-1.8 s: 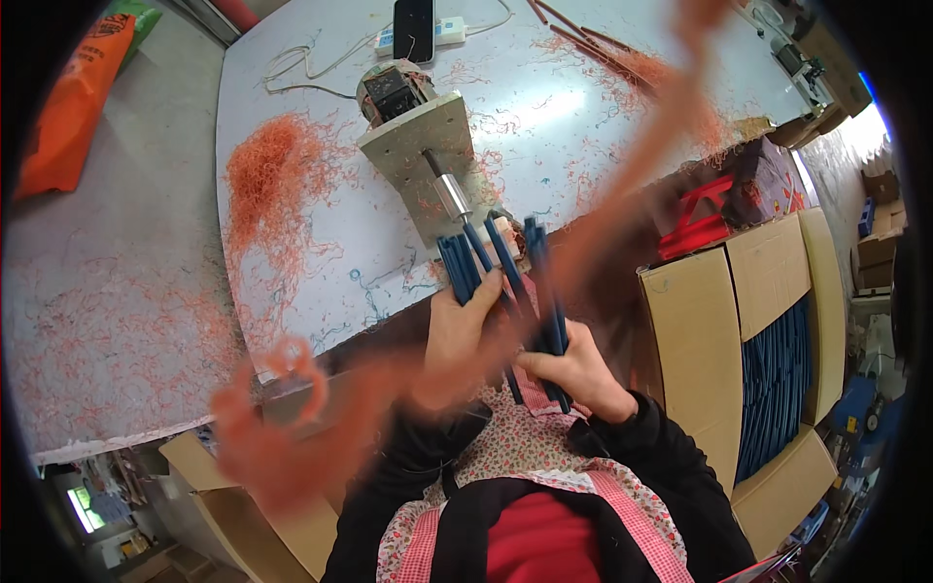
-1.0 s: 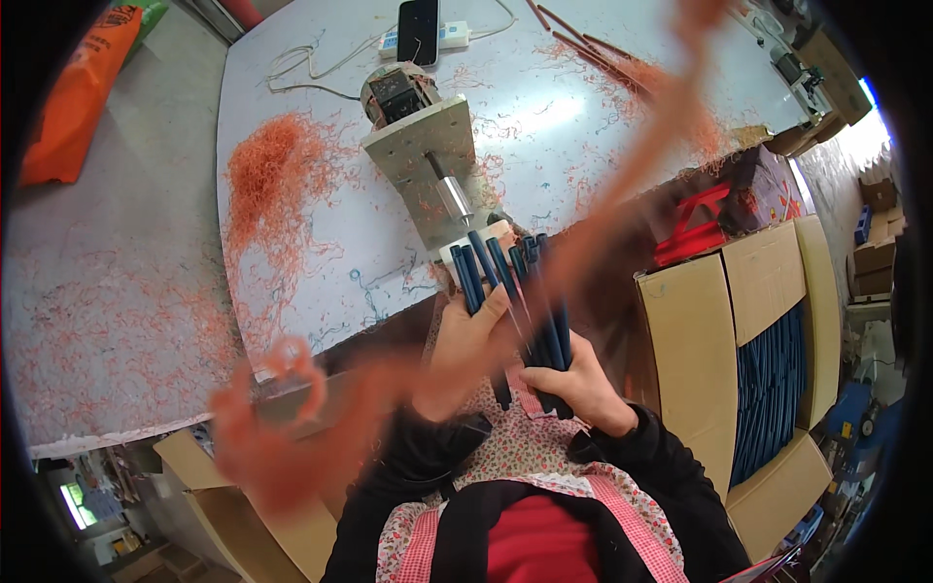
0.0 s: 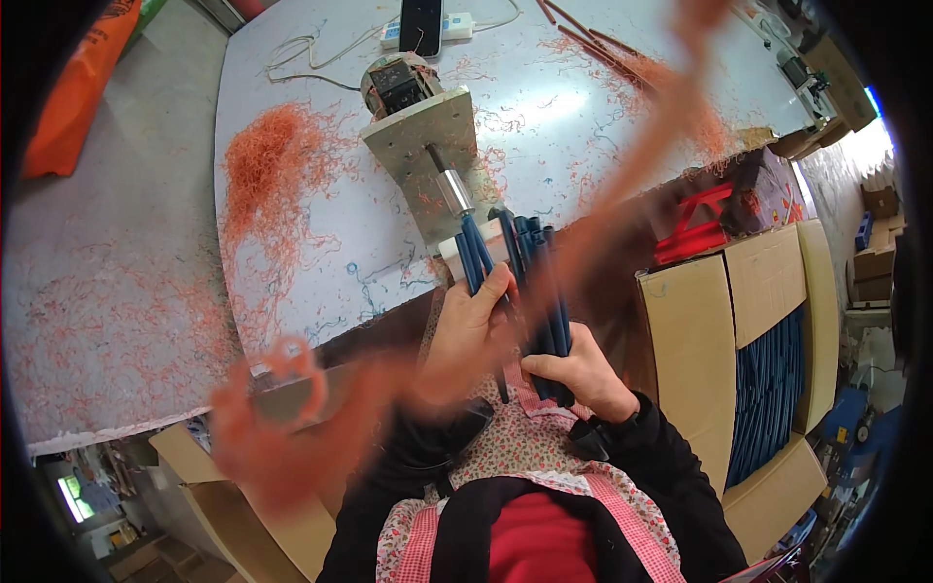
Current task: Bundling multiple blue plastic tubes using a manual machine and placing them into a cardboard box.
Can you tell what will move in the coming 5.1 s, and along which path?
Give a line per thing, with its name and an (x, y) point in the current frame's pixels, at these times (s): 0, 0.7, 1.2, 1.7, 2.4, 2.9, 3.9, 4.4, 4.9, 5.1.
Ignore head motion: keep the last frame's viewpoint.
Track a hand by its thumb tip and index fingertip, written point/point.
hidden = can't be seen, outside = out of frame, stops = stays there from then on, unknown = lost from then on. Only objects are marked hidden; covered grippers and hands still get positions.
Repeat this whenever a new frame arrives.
bundle of blue plastic tubes: (528, 303) (540, 310) (547, 303) (565, 356) (543, 362) (517, 354) (516, 351) (520, 362) (513, 373) (509, 372)
left hand: (502, 269)/(515, 280) (500, 275)/(517, 291) (503, 277)/(521, 288) (512, 319)/(522, 313) (500, 352)/(501, 325) (556, 409)/(510, 302) (557, 369)/(510, 310) (557, 375)/(527, 313) (546, 366)/(535, 323) (541, 361)/(523, 331)
right hand: (524, 367)/(521, 343) (529, 382)/(520, 352) (526, 374)/(522, 322) (551, 401)/(542, 365) (535, 418)/(524, 383) (527, 391)/(524, 357) (512, 415)/(500, 381) (518, 421)/(504, 390) (532, 431)/(508, 409) (533, 430)/(503, 412)

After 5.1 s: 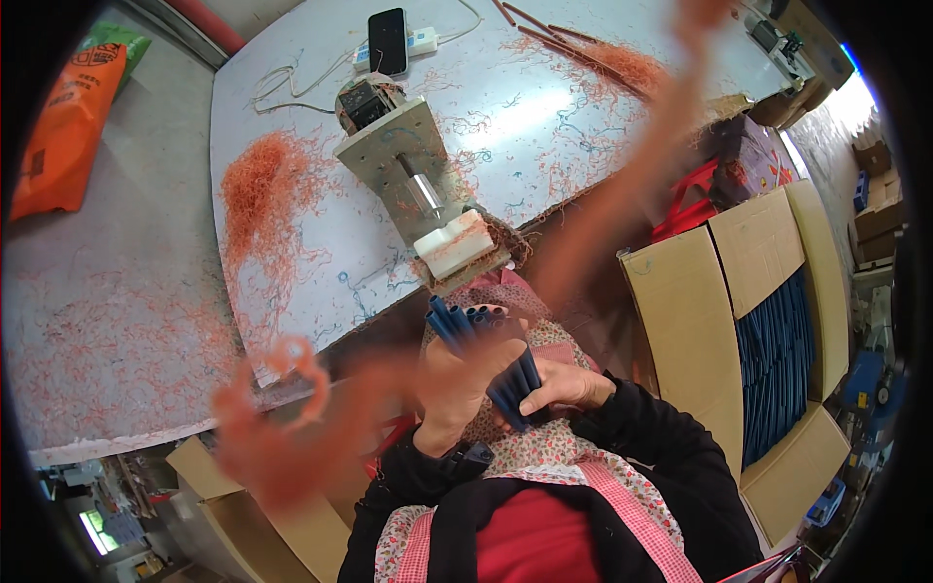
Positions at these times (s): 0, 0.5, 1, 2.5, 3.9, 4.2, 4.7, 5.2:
bundle of blue plastic tubes: (493, 359) (453, 340) (478, 361) (492, 359) (505, 376) (493, 420) (442, 341) (465, 368)
left hand: (518, 343)/(501, 317) (466, 302)/(454, 301) (482, 327)/(481, 317) (486, 353)/(471, 322) (525, 397)/(523, 345) (490, 346)/(490, 313) (449, 303)/(440, 284) (468, 346)/(473, 329)
right hand: (523, 415)/(495, 401) (500, 381)/(497, 353) (515, 354)/(504, 321) (504, 384)/(487, 366) (525, 360)/(518, 334) (458, 370)/(429, 314) (492, 325)/(495, 321) (481, 292)/(479, 311)

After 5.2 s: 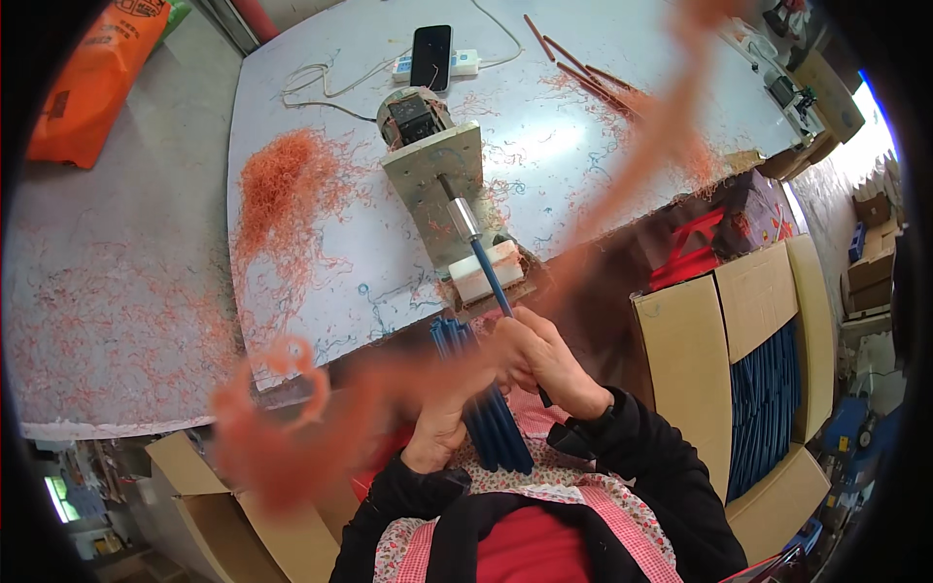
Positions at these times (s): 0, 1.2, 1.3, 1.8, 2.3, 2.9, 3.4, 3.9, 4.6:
bundle of blue plastic tubes: (481, 394) (495, 391) (495, 390) (478, 333) (484, 321) (490, 322) (491, 332) (501, 361) (507, 333)
left hand: (486, 372)/(490, 356) (506, 371)/(503, 354) (505, 369)/(502, 354) (485, 316)/(484, 314) (486, 312)/(484, 302) (491, 314)/(495, 316) (491, 305)/(493, 306) (501, 357)/(503, 349) (501, 301)/(504, 301)
right hand: (506, 321)/(502, 339) (508, 342)/(501, 341) (509, 345)/(503, 346) (514, 357)/(506, 342) (510, 348)/(503, 328) (515, 354)/(511, 334) (515, 363)/(514, 341) (513, 359)/(512, 337) (521, 387)/(517, 341)

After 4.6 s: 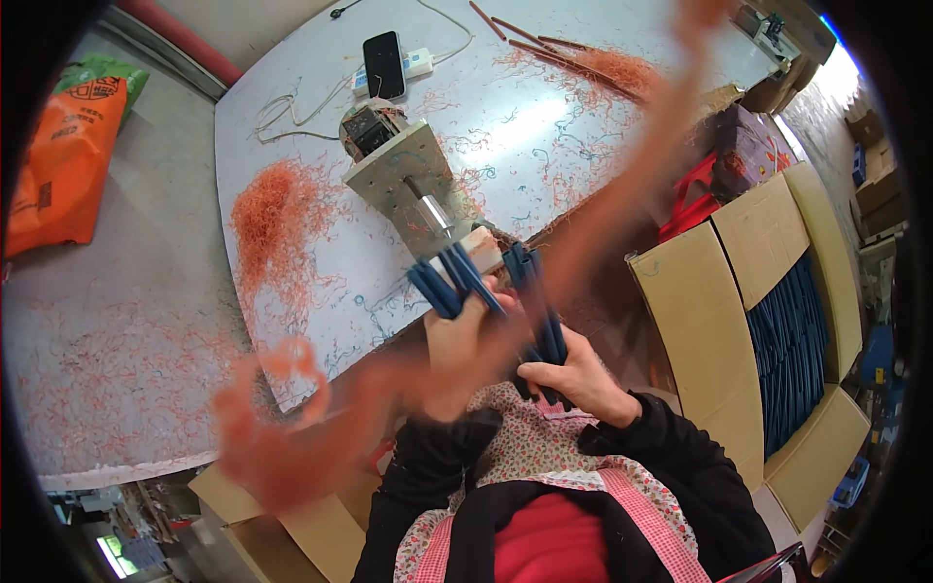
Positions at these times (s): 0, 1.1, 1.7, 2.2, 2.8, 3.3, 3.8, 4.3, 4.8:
bundle of blue plastic tubes: (499, 318) (484, 364) (495, 380) (500, 316) (507, 328) (510, 317) (504, 307) (505, 302) (518, 314)
short blue plastic tube: hidden hidden (535, 92) (523, 8) stops
left hand: (485, 288)/(492, 287) (486, 336)/(503, 325) (492, 345)/(506, 347) (485, 292)/(494, 291) (494, 297)/(502, 295) (479, 286)/(494, 295) (483, 272)/(495, 280) (482, 271)/(495, 280) (496, 285)/(505, 290)
right hand: (520, 370)/(511, 324) (539, 399)/(528, 366) (557, 123)/(572, 115) (518, 375)/(513, 340) (524, 370)/(520, 354) (524, 365)/(523, 347) (519, 354)/(510, 328) (514, 352)/(514, 339) (527, 373)/(518, 346)

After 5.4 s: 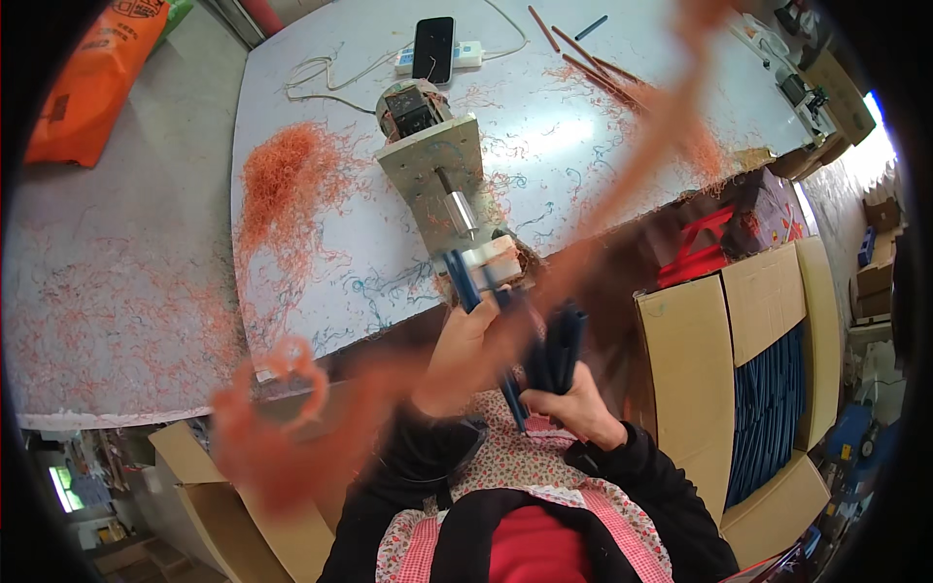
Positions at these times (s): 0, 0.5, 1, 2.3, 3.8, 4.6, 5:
bundle of blue plastic tubes: (536, 350) (536, 332) (545, 344) (553, 335) (586, 370) (442, 343) (403, 345)
left hand: (501, 294)/(521, 292) (504, 295)/(514, 295) (511, 294)/(520, 300) (501, 294)/(519, 299) (270, 420)/(270, 420) (477, 354)/(463, 332) (422, 359)/(417, 362)
right hand: (520, 402)/(520, 366) (523, 389)/(523, 369) (523, 411)/(519, 374) (529, 396)/(531, 344) (555, 435)/(550, 407) (514, 334)/(457, 350) (503, 338)/(469, 353)

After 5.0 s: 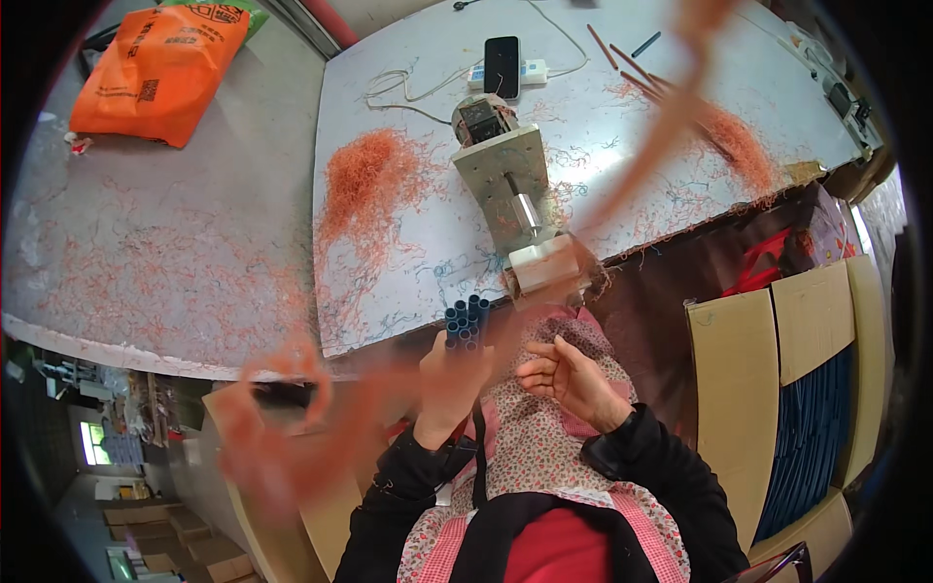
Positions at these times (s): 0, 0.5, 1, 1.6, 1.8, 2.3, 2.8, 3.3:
bundle of blue plastic tubes: (466, 332) (468, 333) (458, 431) (425, 414) (432, 410) (452, 404) (445, 402) (385, 448)
left hand: (482, 347)/(477, 349) (487, 357)/(480, 356) (472, 452)/(458, 430) (454, 446)/(440, 417) (463, 443)/(451, 429) (483, 442)/(475, 426) (473, 449)/(470, 434) (409, 469)/(402, 456)
right hand: (560, 337)/(527, 350) (553, 350)/(534, 351) (475, 404)/(453, 357) (434, 393)/(413, 395) (443, 393)/(422, 392) (453, 391)/(435, 379) (479, 336)/(423, 367) (416, 431)/(396, 421)

